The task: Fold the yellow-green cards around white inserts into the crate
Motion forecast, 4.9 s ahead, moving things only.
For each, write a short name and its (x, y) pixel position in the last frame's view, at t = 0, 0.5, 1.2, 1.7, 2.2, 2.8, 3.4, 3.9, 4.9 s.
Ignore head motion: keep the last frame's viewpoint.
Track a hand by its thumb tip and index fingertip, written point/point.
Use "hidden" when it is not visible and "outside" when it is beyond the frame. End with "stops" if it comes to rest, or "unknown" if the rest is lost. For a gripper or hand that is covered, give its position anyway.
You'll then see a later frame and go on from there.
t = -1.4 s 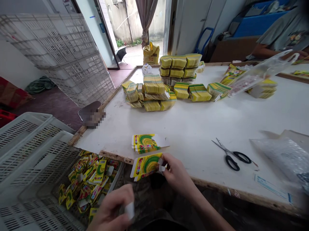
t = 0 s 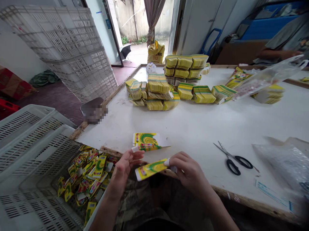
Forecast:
yellow-green card box: (153, 169) (155, 174) (156, 170) (153, 171) (157, 174) (158, 168) (155, 169) hidden hidden
left hand: (127, 166)/(142, 150) (159, 183)/(150, 162) (154, 170)/(153, 157) (155, 173)/(146, 156) (158, 176)/(154, 166) (154, 177)/(152, 158) (155, 177)/(149, 157) (106, 164)/(93, 159) (147, 143)/(145, 138)
right hand: (170, 165)/(165, 169) (168, 164)/(167, 162) (162, 163)/(167, 171) (167, 169)/(165, 173) (161, 168)/(159, 162) (165, 171)/(157, 156) (161, 176)/(154, 157) (158, 145)/(152, 136) (168, 151)/(158, 141)

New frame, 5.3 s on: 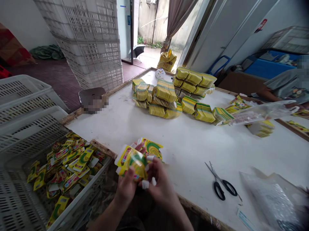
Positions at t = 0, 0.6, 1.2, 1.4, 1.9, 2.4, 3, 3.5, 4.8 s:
yellow-green card box: (134, 164) (144, 174) (144, 188) (145, 182) (150, 193) (151, 188) (150, 188) (152, 189) (154, 184)
left hand: (129, 163)/(137, 148) (141, 168)/(141, 162) (148, 205)/(145, 168) (150, 188)/(137, 163) (151, 198)/(150, 171) (152, 195)/(149, 171) (146, 193)/(148, 178) (149, 194)/(150, 177) (151, 193)/(153, 168)
right hand: (140, 182)/(147, 159) (154, 175)/(150, 173) (153, 193)/(144, 189) (158, 187)/(154, 182) (155, 176)/(148, 185) (164, 183)/(156, 175) (150, 189)/(147, 175) (156, 189)/(147, 172) (153, 193)/(156, 167)

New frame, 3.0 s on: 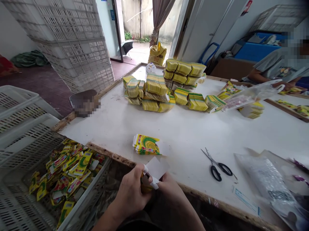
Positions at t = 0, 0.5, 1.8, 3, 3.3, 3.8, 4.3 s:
yellow-green card box: (147, 180) (149, 180) (150, 176) (145, 173) (147, 176) (142, 169) (144, 168)
left hand: (146, 186)/(146, 172) (148, 187)/(147, 171) (150, 185)/(149, 161) (141, 182)/(144, 164) (143, 185)/(146, 165) (141, 177)/(134, 154) (139, 169)/(133, 159)
right hand: (147, 181)/(145, 169) (153, 180)/(144, 166) (152, 184)/(152, 160) (159, 177)/(152, 171) (160, 182)/(153, 176) (155, 179)/(150, 169) (155, 173)/(151, 162)

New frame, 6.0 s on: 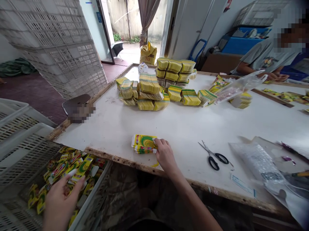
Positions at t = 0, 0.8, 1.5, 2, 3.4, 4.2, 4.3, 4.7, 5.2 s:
yellow-green card box: (146, 141) (133, 163) (142, 168) (148, 176) (149, 178) (150, 181) (151, 183) (154, 187) (152, 171)
left hand: (85, 177)/(75, 177) (122, 166)/(134, 156) (126, 177)/(135, 159) (155, 186)/(144, 163) (153, 186)/(143, 167) (152, 186)/(146, 169) (151, 188)/(147, 171) (151, 191)/(151, 174) (145, 179)/(143, 159)
right hand: (160, 150)/(152, 142) (137, 179)/(140, 166) (158, 168)/(148, 169) (160, 178)/(154, 172) (162, 164)/(151, 167) (155, 172)/(148, 169) (155, 177)/(148, 171) (159, 175)/(149, 175) (156, 172)/(153, 158)

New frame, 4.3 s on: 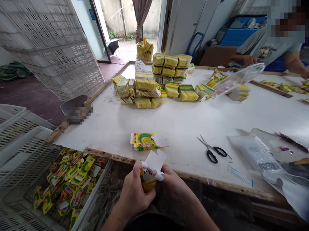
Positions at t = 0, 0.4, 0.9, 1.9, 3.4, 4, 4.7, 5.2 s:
yellow-green card box: (149, 178) (152, 181) (150, 167) (146, 170) hidden hidden hidden hidden
yellow-green card box: (144, 140) (144, 140) (144, 140) (144, 140) (144, 140) (112, 165) (135, 174) (143, 170)
left hand: (151, 183)/(146, 166) (151, 186)/(149, 170) (145, 175)/(142, 156) (143, 179)/(142, 162) (98, 179)/(92, 168) (98, 164)/(119, 159) (109, 165)/(126, 152) (150, 175)/(136, 156)
right hand: (153, 172)/(146, 167) (157, 170)/(148, 171) (155, 167)/(151, 154) (158, 171)/(151, 163) (158, 145)/(151, 138) (122, 196)/(127, 169) (154, 167)/(149, 172) (157, 175)/(154, 174)

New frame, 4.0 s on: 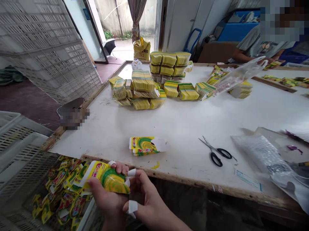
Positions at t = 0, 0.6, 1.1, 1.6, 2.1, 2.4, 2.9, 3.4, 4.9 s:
yellow-green card box: (107, 178) (133, 187) (142, 181) (147, 185) (145, 181) (150, 187) (152, 180) (150, 174) (148, 171)
left hand: (90, 180)/(115, 171) (103, 181)/(124, 161) (150, 185)/(135, 164) (152, 188)/(140, 167) (152, 184)/(138, 167) (152, 189)/(146, 176) (148, 180)/(149, 172) (148, 174)/(148, 169) (143, 183)/(141, 163)
right hand: (119, 215)/(124, 181) (154, 178)/(149, 183) (158, 187)/(154, 186) (152, 166)/(148, 173) (161, 175)/(152, 173) (152, 182)/(149, 175) (153, 176)/(153, 163) (154, 174)/(151, 168) (157, 174)/(151, 156)

